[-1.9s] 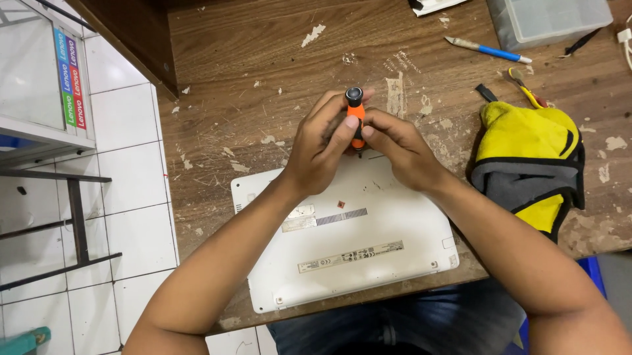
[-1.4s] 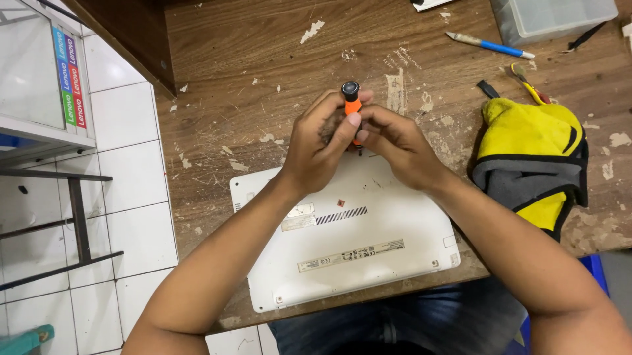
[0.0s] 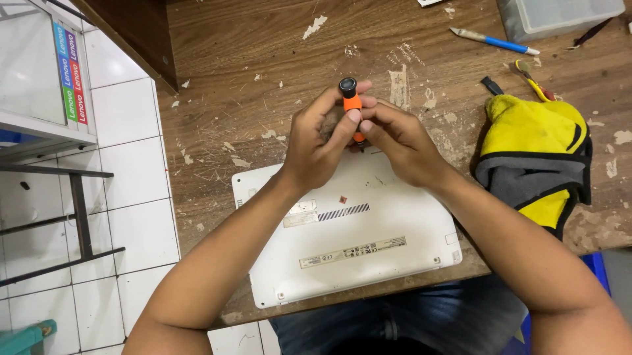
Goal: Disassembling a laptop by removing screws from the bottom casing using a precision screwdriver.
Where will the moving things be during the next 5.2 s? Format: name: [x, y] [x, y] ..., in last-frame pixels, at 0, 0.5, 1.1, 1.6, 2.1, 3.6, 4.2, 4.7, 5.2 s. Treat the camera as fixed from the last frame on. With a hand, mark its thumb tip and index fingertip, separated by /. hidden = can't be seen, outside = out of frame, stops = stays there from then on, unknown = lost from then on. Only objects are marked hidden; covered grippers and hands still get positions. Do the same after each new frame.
orange and black precision screwdriver: [354, 112] [343, 104] [342, 104] [347, 107] [353, 118] [356, 119] [371, 127] [352, 146] [350, 109]
left hand: [360, 110]/[368, 88] [353, 101]/[346, 76] [351, 102]/[336, 82] [354, 104]/[339, 88] [359, 110]/[351, 92] [366, 97]/[364, 83] [385, 114]/[387, 99] [321, 135]/[326, 139] [309, 136]/[321, 141]
right hand: [358, 125]/[341, 130] [370, 145]/[359, 110] [371, 145]/[358, 115] [438, 116]/[431, 92] [440, 116]/[426, 98] [351, 147]/[348, 164] [359, 156]/[372, 160] [344, 176]/[345, 173] [329, 135]/[338, 132]

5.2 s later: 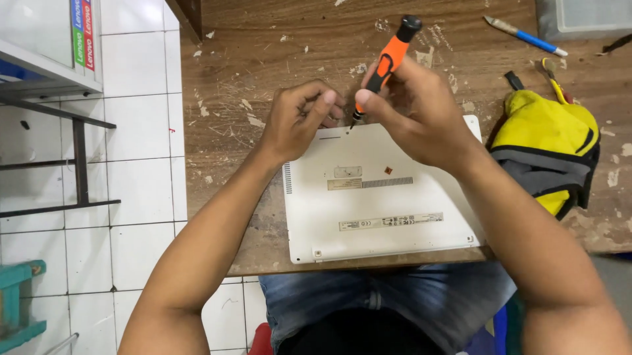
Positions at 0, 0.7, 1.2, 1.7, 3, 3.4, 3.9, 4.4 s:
orange and black precision screwdriver: [382, 71] [370, 92] [367, 87] [367, 92] [361, 98] stops
left hand: [335, 95]/[344, 105] [358, 118]/[355, 110] [357, 109]/[354, 90] [357, 111]/[355, 95] [346, 95]/[358, 69] [357, 100]/[364, 93] [359, 103]/[376, 88] [357, 107]/[371, 85]
right hand: [357, 95]/[365, 94] [353, 117]/[376, 40] [352, 111]/[371, 50] [351, 113]/[369, 57] [361, 116]/[360, 60] [347, 127]/[356, 61] [359, 120]/[361, 64] [359, 122]/[366, 67]

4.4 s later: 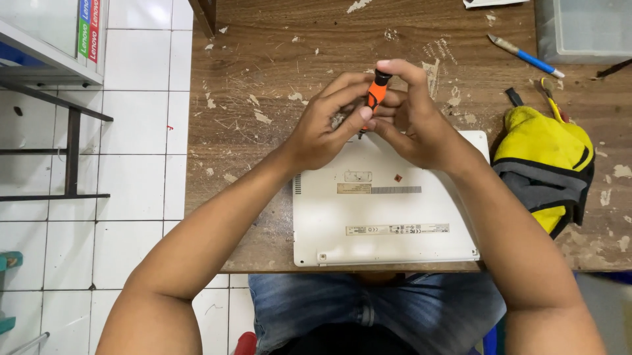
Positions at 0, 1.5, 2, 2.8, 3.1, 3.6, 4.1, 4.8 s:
left hand: [368, 109]/[381, 90] [369, 103]/[378, 95] [370, 104]/[379, 95] [379, 117]/[375, 99] [375, 110]/[382, 87] [370, 104]/[378, 81] stops
right hand: [367, 126]/[380, 71] [357, 131]/[375, 60] [360, 124]/[378, 59] [363, 120]/[380, 69] [369, 117]/[383, 59] [363, 124]/[377, 66] [368, 119]/[374, 52] [364, 125]/[369, 66]

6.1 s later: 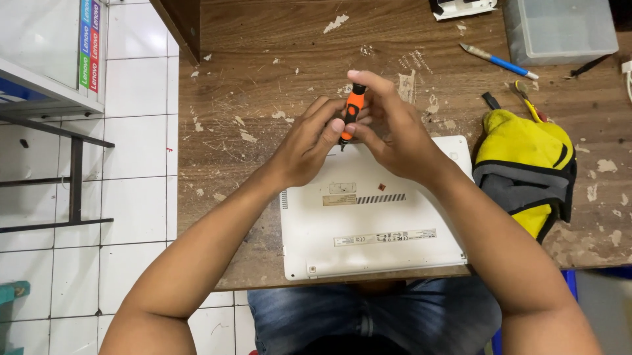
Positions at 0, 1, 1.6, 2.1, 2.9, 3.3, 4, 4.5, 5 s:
left hand: [339, 117]/[358, 108] [335, 118]/[352, 98] stops
right hand: [341, 129]/[345, 71] [342, 134]/[345, 78] [348, 134]/[344, 85] [340, 141]/[342, 83] [340, 141]/[342, 83] [341, 139]/[343, 86] [344, 135]/[345, 84] [344, 129]/[347, 78] [346, 127]/[341, 80]

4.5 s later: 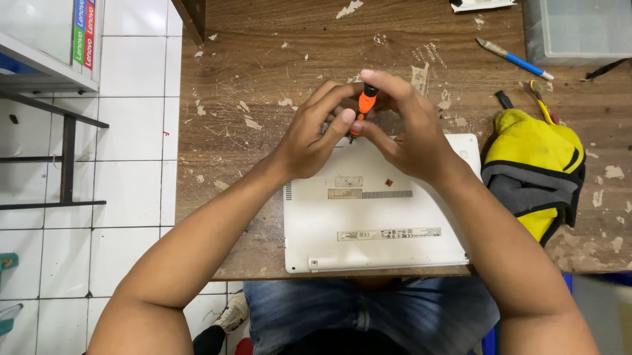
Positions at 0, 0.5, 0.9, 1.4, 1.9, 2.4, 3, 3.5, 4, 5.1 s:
orange and black precision screwdriver: [362, 110] [362, 108] [361, 109] [361, 111] [362, 110] [361, 109] [362, 107] [362, 110] [362, 112] [351, 117]
left hand: [348, 109]/[365, 86] [347, 109]/[363, 86] [347, 110]/[364, 88] [346, 109]/[364, 87] [349, 110]/[366, 87] [347, 109]/[365, 88] [348, 109]/[366, 87] [348, 111]/[367, 88] [349, 110]/[367, 89] [352, 119]/[352, 90]
right hand: [357, 120]/[365, 65] [359, 118]/[359, 67] [360, 120]/[361, 68] [353, 129]/[362, 69] [353, 123]/[360, 65] [360, 121]/[359, 65] [350, 134]/[361, 69] [353, 132]/[361, 72] [355, 126]/[358, 68] [346, 142]/[365, 60]

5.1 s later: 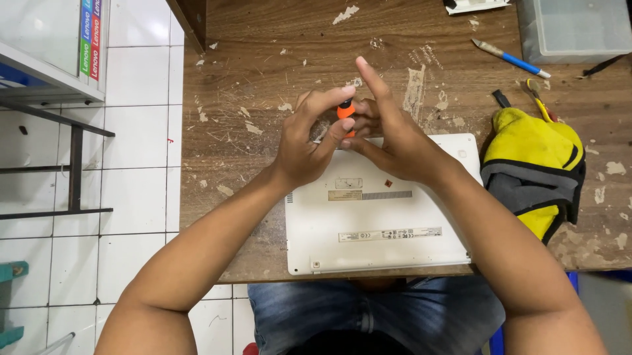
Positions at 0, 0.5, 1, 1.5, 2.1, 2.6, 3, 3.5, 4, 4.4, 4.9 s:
left hand: [348, 122]/[346, 94] [338, 115]/[344, 87] [334, 114]/[341, 83] [339, 115]/[342, 85] [335, 114]/[340, 87] [338, 114]/[341, 88] [338, 117]/[336, 94] [344, 118]/[329, 98] [349, 120]/[329, 97] [351, 120]/[334, 94] [353, 122]/[332, 93]
right hand: [343, 145]/[358, 64] [350, 136]/[351, 73] [354, 131]/[346, 81] [353, 140]/[346, 90] [352, 138]/[344, 92] [353, 139]/[341, 97] [355, 142]/[338, 99] [361, 145]/[342, 105] [358, 148]/[336, 104] [359, 148]/[338, 106] [354, 148]/[332, 104]

